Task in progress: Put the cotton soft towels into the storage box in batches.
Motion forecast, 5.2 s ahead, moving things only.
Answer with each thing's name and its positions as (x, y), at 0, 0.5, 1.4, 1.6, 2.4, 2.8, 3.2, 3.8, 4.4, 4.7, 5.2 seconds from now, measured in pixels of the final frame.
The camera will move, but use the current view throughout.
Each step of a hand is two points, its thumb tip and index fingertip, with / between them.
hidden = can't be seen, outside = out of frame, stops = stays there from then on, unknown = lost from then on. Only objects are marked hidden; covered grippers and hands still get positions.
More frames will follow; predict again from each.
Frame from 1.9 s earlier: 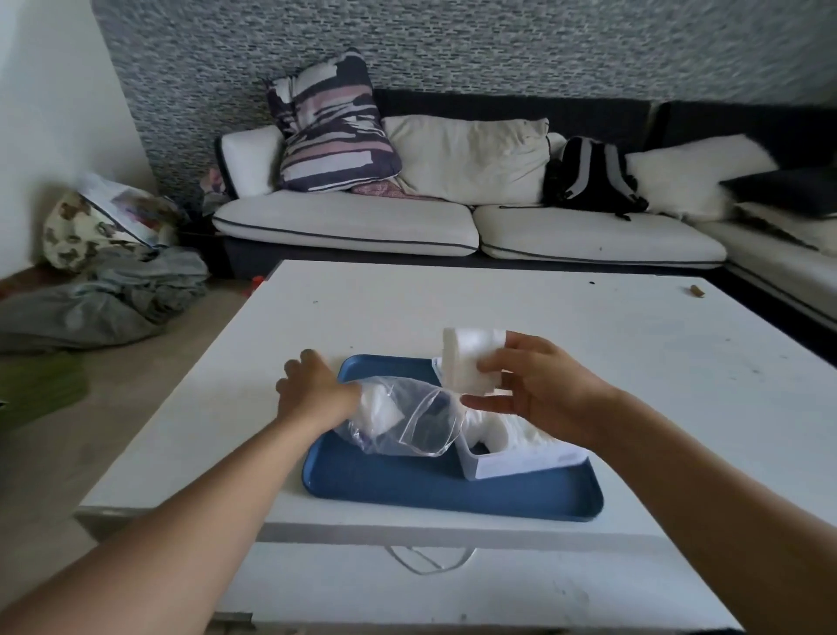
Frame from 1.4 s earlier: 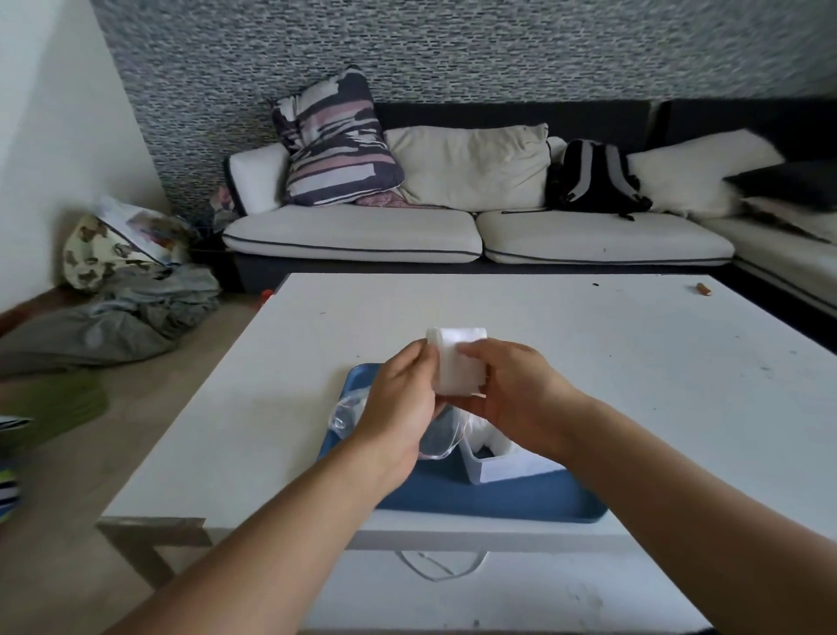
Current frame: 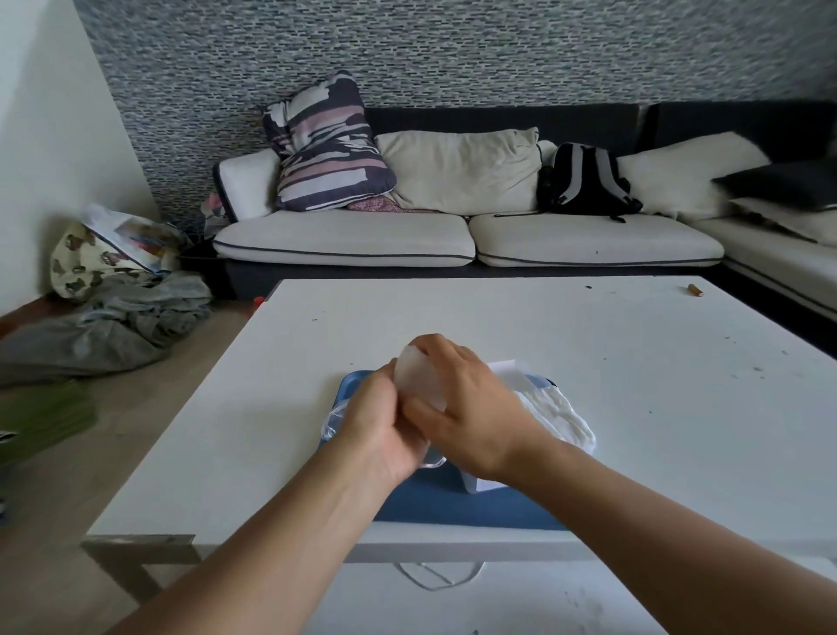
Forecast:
stack of white cotton pads: (417, 376) (474, 379) hidden hidden hidden hidden hidden hidden hidden hidden hidden
stack of white cotton pads: hidden hidden hidden hidden hidden hidden hidden (368, 433) (357, 422) (356, 423) (483, 378)
left hand: (417, 366)/(441, 360) (447, 345)/(450, 373) (480, 490)/(470, 480) (476, 490)/(466, 485) (472, 491)/(472, 478) (487, 484)/(484, 474) (340, 383)/(328, 399) (349, 407)/(364, 412) (317, 416)/(338, 412) (314, 427)/(330, 419) (357, 343)/(352, 377)
right hand: (406, 397)/(405, 359) (459, 380)/(460, 379) (478, 457)/(497, 453) (483, 447)/(495, 438) (489, 465)/(481, 470) (482, 451)/(486, 463) (404, 456)/(380, 461) (381, 430)/(369, 420) (367, 437)/(369, 425) (386, 441)/(387, 425) (484, 368)/(475, 365)

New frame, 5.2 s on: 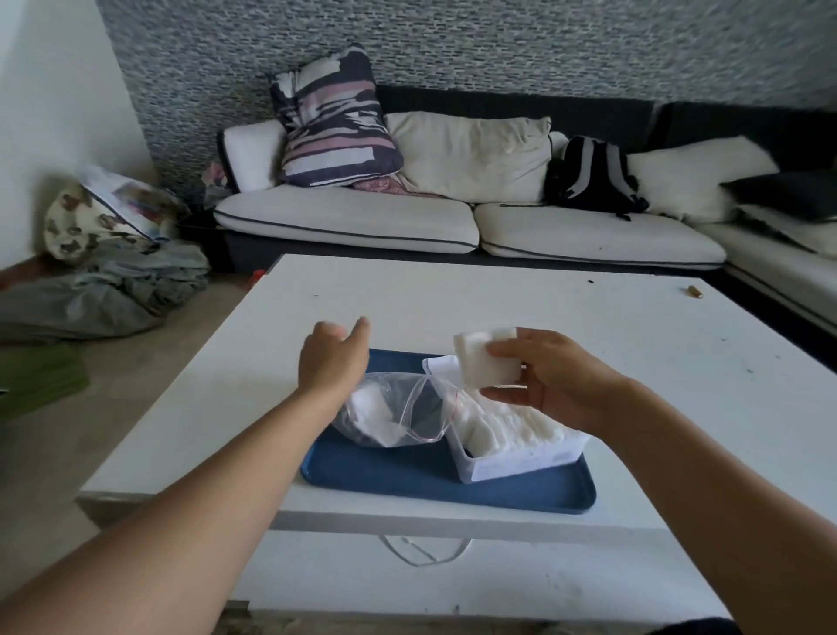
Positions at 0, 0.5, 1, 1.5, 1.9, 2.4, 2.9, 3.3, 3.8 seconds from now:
stack of white cotton pads: (487, 359) (449, 351) (462, 336) (481, 348) (482, 412) hidden hidden hidden hidden
left hand: (362, 317)/(354, 351) (430, 296)/(442, 321) (440, 306)/(474, 351) (447, 302)/(451, 360) (473, 453)/(470, 456) (466, 455)/(460, 467) (473, 480)/(490, 469) (481, 485)/(477, 468) (482, 477)/(473, 469)
right hand: (488, 349)/(479, 346) (453, 304)/(424, 329) (435, 316)/(430, 367) (471, 326)/(464, 353) (474, 401)/(481, 418) (472, 446)/(492, 447) (489, 435)/(490, 442) (483, 403)/(487, 393) (490, 466)/(502, 477)

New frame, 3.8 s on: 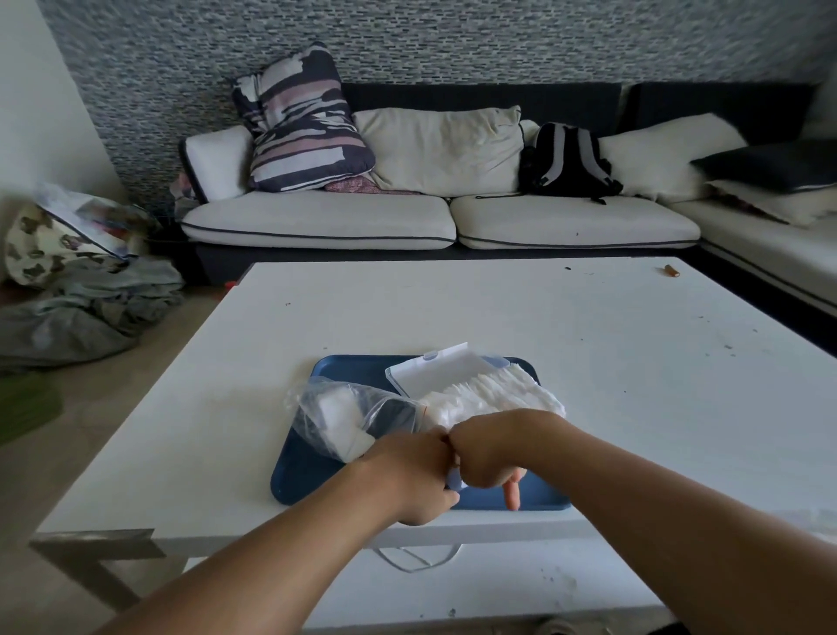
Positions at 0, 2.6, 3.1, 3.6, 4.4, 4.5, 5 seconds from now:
stack of white cotton pads: (340, 422) (319, 441) (323, 428) (335, 408) (429, 353) (422, 357) (417, 337)
clear plastic zip bag: (356, 418) (328, 437) (325, 424) (326, 405) (313, 406) stops
white lidded storage box: (489, 422) (467, 434) stops
left hand: (458, 481)/(450, 473) (335, 405)/(342, 394) (338, 384)/(349, 392) (331, 379)/(345, 385) (348, 365)/(305, 356) (385, 316)/(379, 343) (379, 346)/(384, 334)
right hand: (467, 468)/(480, 480) (351, 422)/(343, 434) (346, 421)/(330, 402) (364, 408)/(356, 396) (425, 350)/(424, 346) (418, 355)/(418, 347) (433, 323)/(442, 305)

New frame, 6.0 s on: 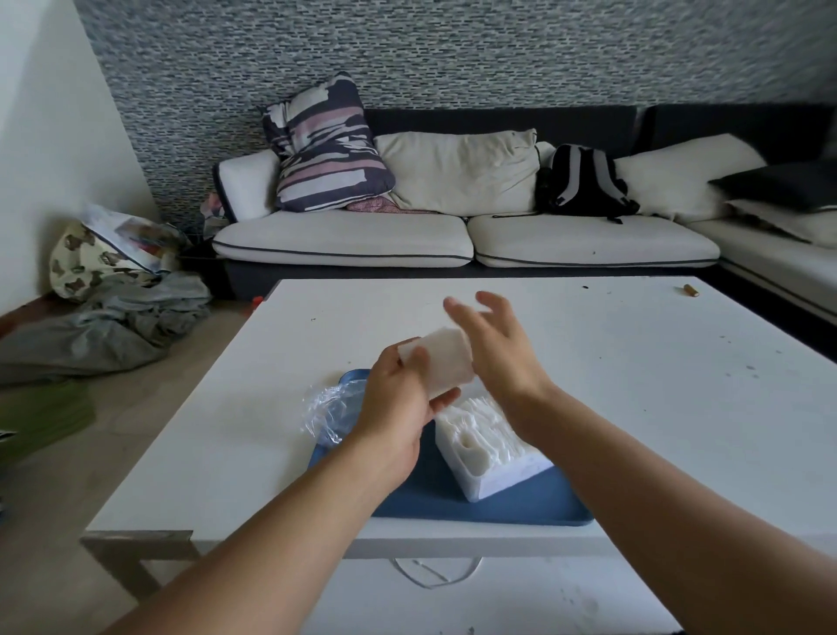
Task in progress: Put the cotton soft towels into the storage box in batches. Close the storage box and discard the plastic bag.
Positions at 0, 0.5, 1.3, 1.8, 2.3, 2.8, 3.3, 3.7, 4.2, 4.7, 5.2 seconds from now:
stack of white cotton pads: (442, 361) (457, 362) (484, 406) (471, 429) hidden hidden hidden hidden hidden hidden hidden
white lidded storage box: (493, 448) (493, 448) (505, 453) (511, 444) (516, 451) (498, 444) (496, 440) (486, 438) (468, 443) (464, 443) (471, 438)
left hand: (420, 351)/(434, 344) (449, 350)/(444, 332) (450, 426)/(453, 420) (450, 442)/(452, 456) (448, 446)/(446, 459) (452, 438)/(446, 452) (431, 434)/(436, 439) (486, 410)/(451, 378) (455, 419)/(454, 384) (416, 371)/(397, 389) (458, 416)/(444, 390)
right hand: (447, 303)/(468, 295) (441, 343)/(435, 365) (464, 403)/(466, 402) (472, 443)/(480, 461) (474, 467)/(480, 474) (483, 496)/(483, 481) (455, 452)/(449, 453) (493, 396)/(495, 380) (463, 421)/(468, 386) (512, 417)/(500, 418) (487, 427)/(483, 407)

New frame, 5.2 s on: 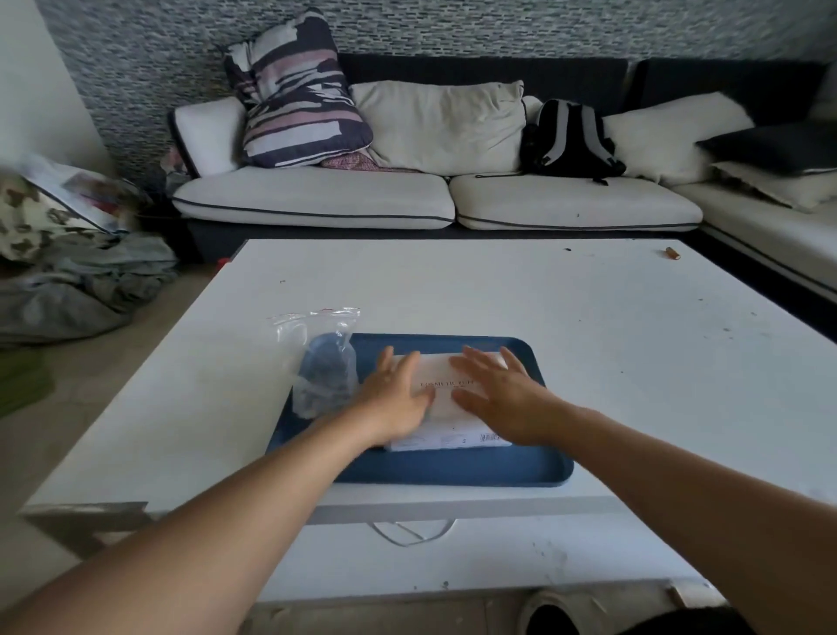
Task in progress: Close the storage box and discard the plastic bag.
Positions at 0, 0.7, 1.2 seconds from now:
clear plastic zip bag: (322, 363) (331, 346) (378, 260)
left hand: (432, 381)/(418, 353) (350, 346)/(322, 298) (390, 310)/(390, 306)
right hand: (462, 391)/(459, 371) (430, 332)/(420, 339) (394, 288)/(410, 297)

